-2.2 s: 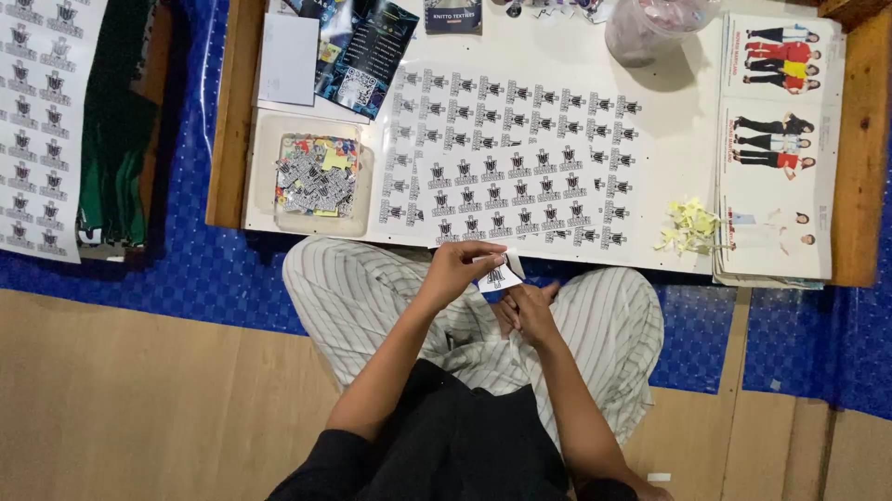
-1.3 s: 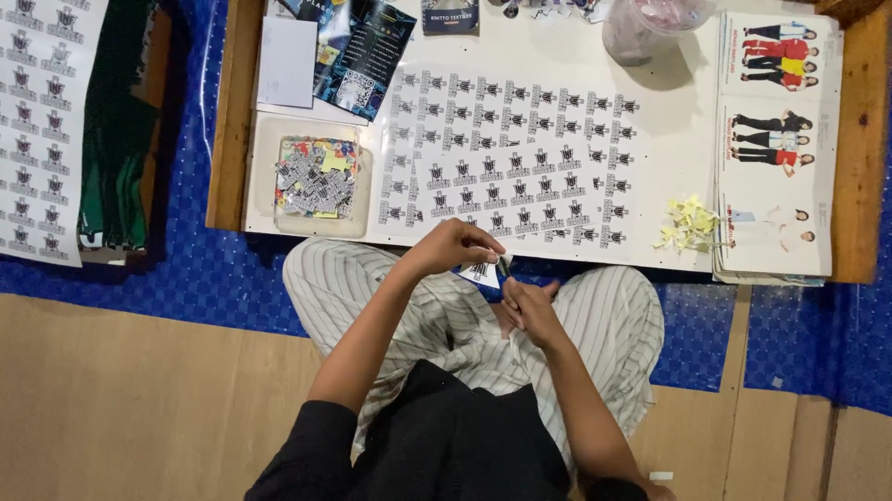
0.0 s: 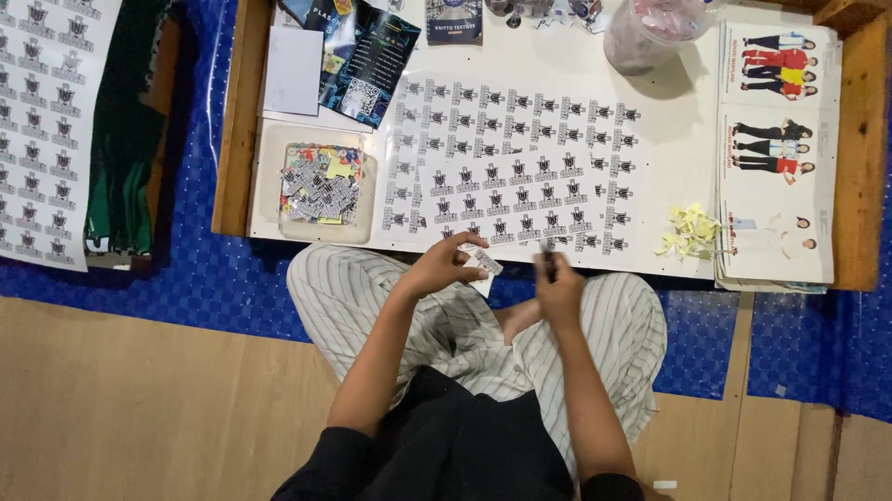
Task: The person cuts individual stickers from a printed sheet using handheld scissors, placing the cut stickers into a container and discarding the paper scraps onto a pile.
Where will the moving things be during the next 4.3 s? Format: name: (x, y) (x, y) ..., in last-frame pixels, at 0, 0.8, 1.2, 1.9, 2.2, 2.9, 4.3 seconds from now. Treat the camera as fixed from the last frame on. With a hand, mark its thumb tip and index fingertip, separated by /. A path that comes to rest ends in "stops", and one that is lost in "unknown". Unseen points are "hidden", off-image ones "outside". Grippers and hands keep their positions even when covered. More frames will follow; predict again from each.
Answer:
small black scissors: (549, 263) (690, 255) (677, 255) (509, 277) (505, 273) (511, 270) (503, 288)
small white printed sticker piece: (482, 270) (460, 260) (471, 258) (487, 273) (484, 269) (479, 258) (482, 258)
left hand: (483, 276)/(485, 249) (456, 270)/(459, 248) (462, 271)/(456, 248) (472, 265)/(476, 268) (470, 260)/(467, 255) (463, 260)/(479, 252) (494, 268)/(473, 264)
right hand: (535, 256)/(541, 265) (688, 249)/(715, 242) (673, 248)/(666, 242) (479, 289)/(492, 277) (489, 282)/(488, 289) (505, 274)/(488, 282) (517, 279)/(498, 307)

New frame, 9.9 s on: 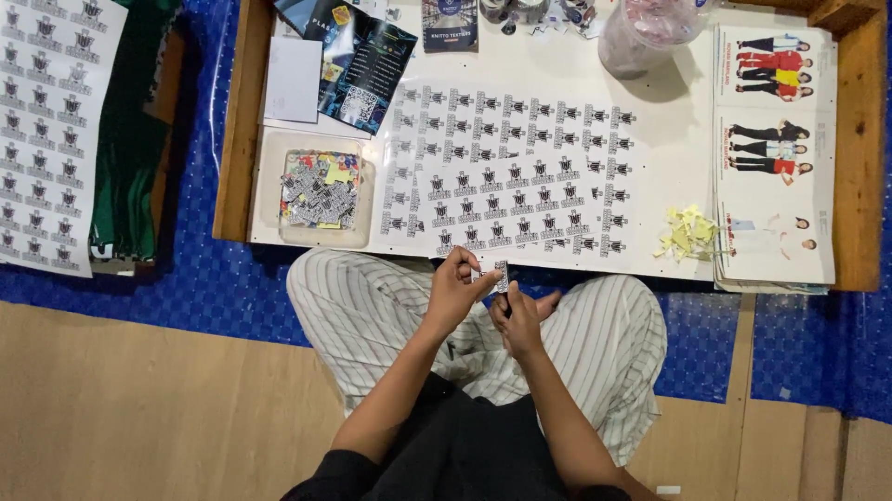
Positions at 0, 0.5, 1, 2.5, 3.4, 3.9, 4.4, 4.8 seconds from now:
small black scissors: (507, 289) (506, 290) (507, 288) (594, 263) (728, 247) (681, 258) (514, 281) (525, 273)
small white printed sticker piece: (492, 276) (489, 276) (485, 275) (467, 299) (460, 293) (469, 292) (482, 294) (484, 270)
left hand: (499, 274)/(476, 269) (500, 275)/(477, 269) (496, 279)/(478, 266) (472, 302)/(464, 280) (467, 292)/(456, 278) (477, 299)/(471, 282) (496, 308)/(495, 271) (480, 263)/(483, 253)
right hand: (519, 281)/(505, 309) (518, 280)/(506, 310) (515, 280)/(508, 313) (589, 274)/(585, 267) (718, 245)/(714, 247) (681, 243)/(664, 256) (495, 297)/(497, 294) (515, 279)/(503, 286)

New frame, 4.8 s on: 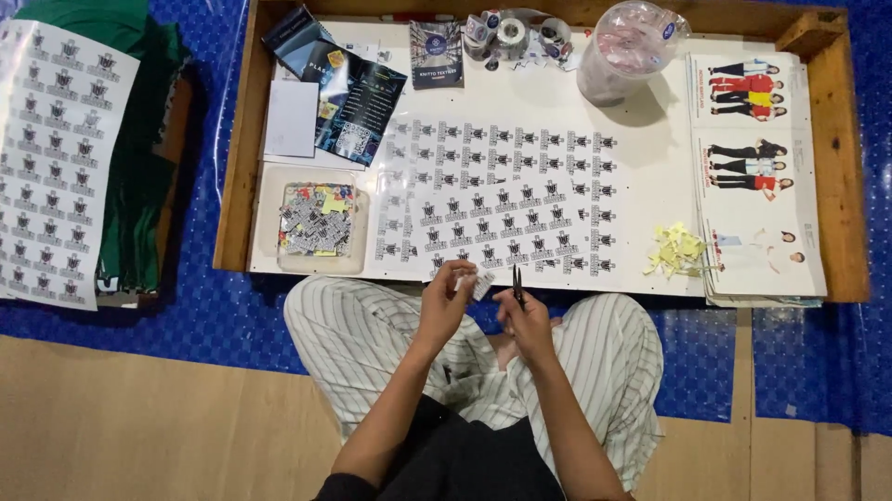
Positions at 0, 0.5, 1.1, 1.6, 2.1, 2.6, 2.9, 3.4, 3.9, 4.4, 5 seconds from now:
small black scissors: (517, 287) (502, 304) stops
left hand: (471, 276)/(474, 266) (487, 285)/(477, 276) (499, 296)/(490, 279) (494, 297)/(489, 278) (496, 298)/(488, 278) (495, 299)/(488, 280) (491, 299)/(487, 277) (490, 286)/(486, 260) stops
right hand: (507, 292)/(496, 300) (516, 299)/(495, 326) (520, 300)/(502, 329) stops

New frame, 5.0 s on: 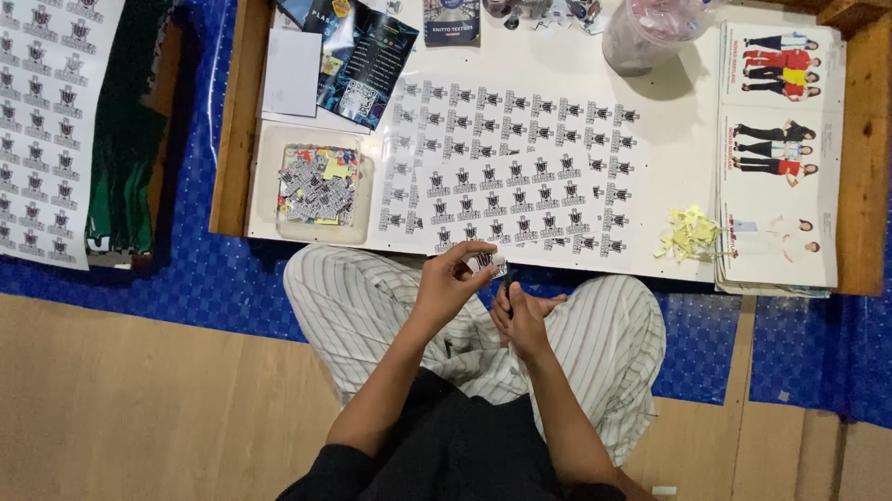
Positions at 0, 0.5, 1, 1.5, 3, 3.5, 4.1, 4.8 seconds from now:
small white printed sticker piece: (488, 262) (490, 259) (498, 254) (500, 255) (506, 262) (500, 258) stops
left hand: (495, 271)/(493, 248) (493, 269)/(491, 244) (497, 260)/(496, 237) (502, 260)/(502, 236) (506, 272)/(498, 255) (504, 270)/(502, 242) (495, 269)/(505, 243) (493, 265)/(510, 242)

